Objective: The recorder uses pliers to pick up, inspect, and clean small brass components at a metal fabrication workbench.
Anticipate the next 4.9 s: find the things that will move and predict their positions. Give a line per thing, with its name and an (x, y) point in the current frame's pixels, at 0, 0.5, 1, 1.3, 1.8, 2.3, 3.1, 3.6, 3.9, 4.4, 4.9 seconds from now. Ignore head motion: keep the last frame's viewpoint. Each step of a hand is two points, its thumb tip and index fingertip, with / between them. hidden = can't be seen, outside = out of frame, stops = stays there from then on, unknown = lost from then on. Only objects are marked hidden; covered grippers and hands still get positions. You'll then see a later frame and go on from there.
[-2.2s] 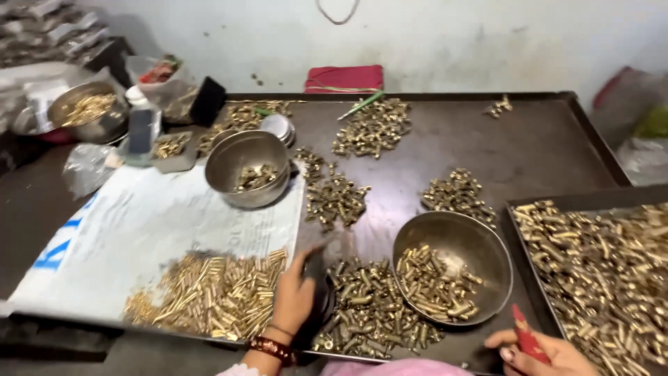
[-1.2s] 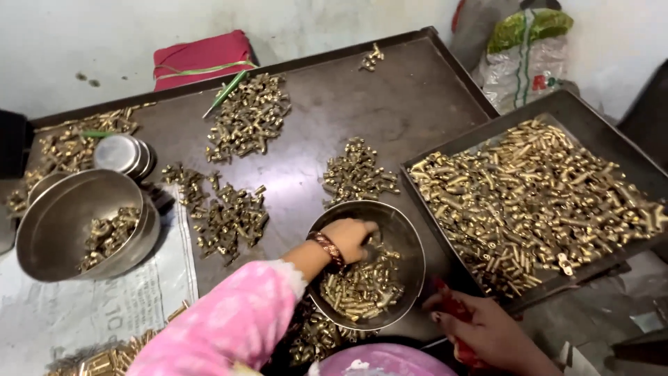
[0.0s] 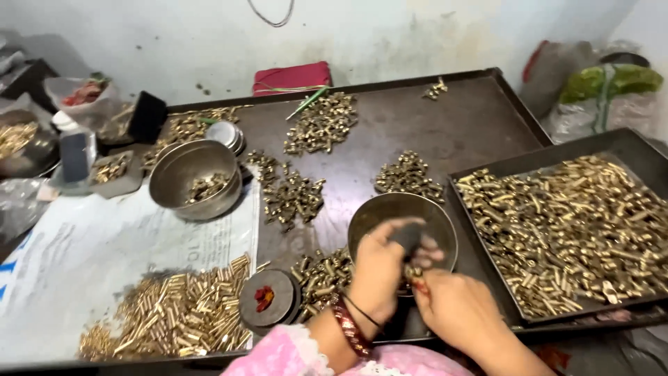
red cloth-wrapped cleaning tool: (420, 284) (412, 296) (415, 307) (459, 296) (471, 307) (496, 324) (474, 304) (419, 283) (413, 315) (424, 312) (382, 285)
small brass fitting: (412, 272) (397, 278) (383, 284) hidden hidden hidden hidden hidden hidden hidden hidden
small brass fitting: hidden hidden hidden hidden hidden hidden (426, 243) (430, 266) (428, 286) (424, 282) (378, 257)
left hand: (419, 232)/(433, 219) (405, 236)/(418, 220) (357, 276)/(370, 260) (268, 298)/(276, 270) (387, 245)/(388, 243) (389, 244)/(387, 243) (404, 243)/(425, 236) (440, 233)/(449, 230) (452, 231)/(472, 238) (426, 235)/(444, 239) (387, 222)/(403, 224)
right hand: (412, 297)/(418, 300) (405, 301)/(412, 304) (406, 314)/(406, 314) (441, 306)/(438, 307) (456, 319)/(453, 317) (478, 328)/(476, 326) (463, 310)/(462, 309) (418, 293)/(421, 290) (400, 310)/(400, 313) (410, 337)/(399, 321) (366, 299)/(369, 296)

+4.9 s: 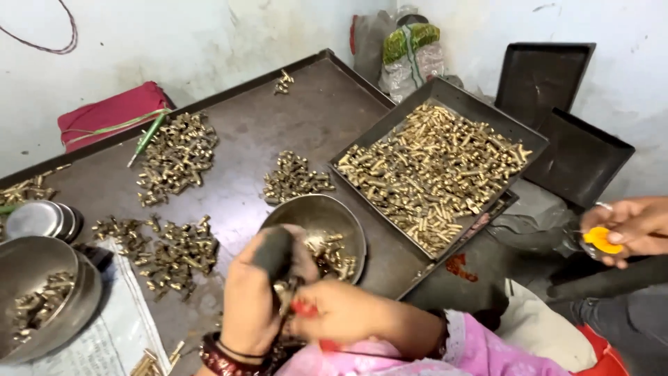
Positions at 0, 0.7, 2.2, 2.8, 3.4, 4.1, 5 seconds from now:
red cloth-wrapped cleaning tool: (304, 308) (246, 337) (249, 316) (239, 342) (296, 350) (391, 315) (342, 307)
small brass fitting: (284, 290) (214, 308) hidden hidden (182, 326) hidden hidden
left hand: (277, 250)/(295, 243) (208, 268)/(229, 267) (209, 259)/(234, 249) (182, 265)/(206, 266) (170, 324)/(190, 307) (310, 252)/(315, 241) (248, 300)/(265, 276)
right hand: (294, 333)/(296, 326) (591, 292)/(514, 270) (237, 331)/(243, 310) (229, 363)/(221, 354) outside (381, 329)/(377, 318) (334, 322)/(326, 309)

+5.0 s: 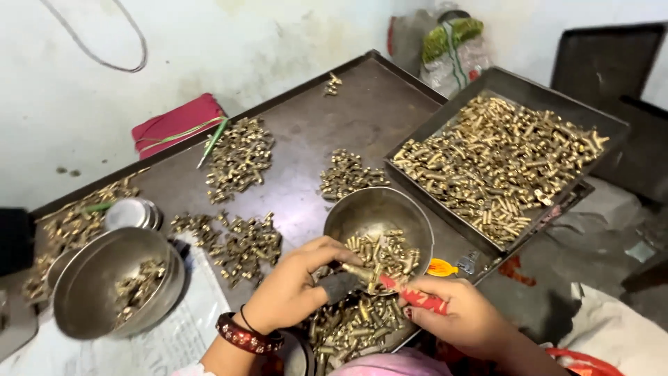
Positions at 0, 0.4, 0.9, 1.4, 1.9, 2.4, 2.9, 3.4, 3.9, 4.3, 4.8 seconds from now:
red cloth-wrapped cleaning tool: (420, 299) (393, 319) (350, 359) outside (336, 356) (412, 339) (430, 348) (443, 315) (371, 335) outside (332, 364)
small brass fitting: (362, 274) (328, 316) (302, 355) (310, 373) (305, 353) (290, 321) hidden hidden hidden hidden hidden
small brass fitting: hidden hidden hidden hidden hidden hidden hidden hidden (325, 338) (291, 375) (293, 364)
left hand: (343, 284)/(355, 263) (311, 327)/(322, 301) (299, 292)/(318, 276) (307, 304)/(325, 285) (306, 321)/(322, 300) (292, 345)/(293, 325) (403, 275)/(401, 257) (381, 278)/(386, 259) (335, 347)/(349, 320) (276, 309)/(309, 298) (295, 321)/(316, 308)
right hand: (413, 313)/(402, 301) (383, 340)/(375, 325) outside outside (329, 362)/(326, 334) (407, 361)/(398, 345) (427, 364)/(417, 342) (425, 326)/(420, 313) (360, 348)/(357, 327) outside outside

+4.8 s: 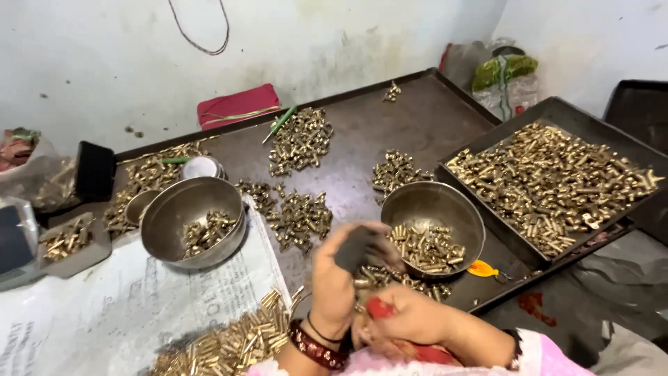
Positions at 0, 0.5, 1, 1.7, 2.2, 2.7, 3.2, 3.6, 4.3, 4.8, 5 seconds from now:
red cloth-wrapped cleaning tool: (379, 308) (405, 311) (450, 319) (456, 323) (451, 285) (373, 290) (380, 308) (410, 286) (435, 329) (472, 320) (469, 313)
small brass fitting: (363, 284) (334, 273) hidden hidden hidden hidden hidden hidden hidden hidden hidden
small brass fitting: hidden hidden hidden hidden (401, 256) (356, 276) (367, 288) (394, 268) hidden hidden hidden
left hand: (369, 251)/(389, 242) (332, 274)/(340, 250) (391, 253)/(400, 231) (402, 253)/(398, 254) (388, 243)/(403, 240) (352, 236)/(374, 238) (362, 245)/(375, 237) (375, 256)/(391, 249) (375, 286)/(380, 267) (414, 237)/(411, 238) (413, 233)/(411, 236)
right hand: (370, 328)/(373, 328) (401, 338)/(389, 342) (440, 336)/(427, 334) (450, 335)/(439, 330) (441, 299)/(434, 292) (376, 303)/(382, 291) (372, 324)/(372, 313) (388, 305)/(390, 301) (427, 344)/(419, 335) (458, 327)/(449, 323) (459, 325)/(449, 319)

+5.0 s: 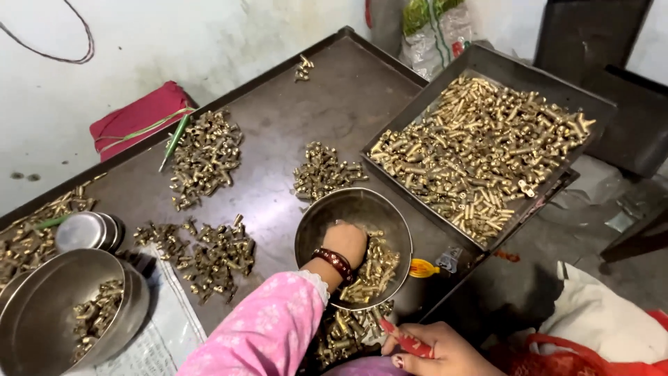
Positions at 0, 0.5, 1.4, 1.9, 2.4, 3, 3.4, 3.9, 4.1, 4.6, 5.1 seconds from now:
red cloth-wrapped cleaning tool: (411, 344) (408, 319) outside outside (339, 360) (404, 359) (416, 346) (434, 317) (405, 313) (288, 361) (294, 349)
small brass fitting: hidden (357, 297) outside outside (287, 368) hidden hidden hidden hidden hidden hidden
small brass fitting: hidden hidden hidden hidden hidden hidden hidden (370, 253) (353, 296) outside outside
left hand: (356, 242)/(355, 244) (339, 294)/(356, 278) (249, 371)/(275, 349) (286, 360)/(312, 351) (295, 347)/(314, 342) (273, 369)/(275, 345) (367, 264)/(361, 254) (350, 264)/(357, 248) (332, 310)/(339, 286) (233, 347)/(244, 321) (226, 336)/(235, 304)
right hand: (400, 363)/(392, 354) (391, 338)/(385, 330) outside outside (338, 366)/(341, 361) outside/(390, 373) (408, 364)/(400, 355) (418, 330)/(411, 320) (389, 330)/(385, 313) (287, 371)/(293, 351) (291, 371)/(297, 362)

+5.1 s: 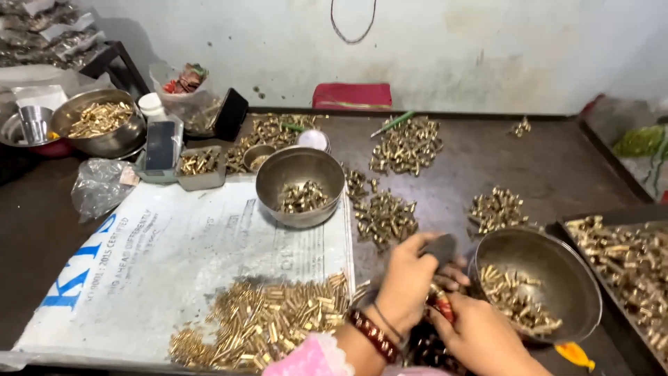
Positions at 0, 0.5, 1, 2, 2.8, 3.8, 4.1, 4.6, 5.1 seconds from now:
red cloth-wrapped cleaning tool: (444, 306) (437, 321) (459, 323) outside (520, 337) (450, 335) (457, 350) (520, 363) (596, 344)
small brass fitting: hidden hidden hidden hidden (519, 290) (448, 320) (448, 324) (391, 288) hidden
left hand: (444, 251)/(460, 235) (437, 253)/(452, 246) (418, 283)/(434, 263) (511, 279)/(510, 279) (508, 287)/(521, 276) (452, 276)/(469, 277) (449, 283)/(471, 287) (388, 293)/(393, 277) (410, 292)/(407, 266)
right hand: (433, 319)/(439, 318) (429, 330)/(435, 331) (444, 331)/(437, 326) outside (495, 337)/(489, 328) (434, 347)/(438, 334) (443, 369)/(439, 368) outside (589, 364)/(567, 353)

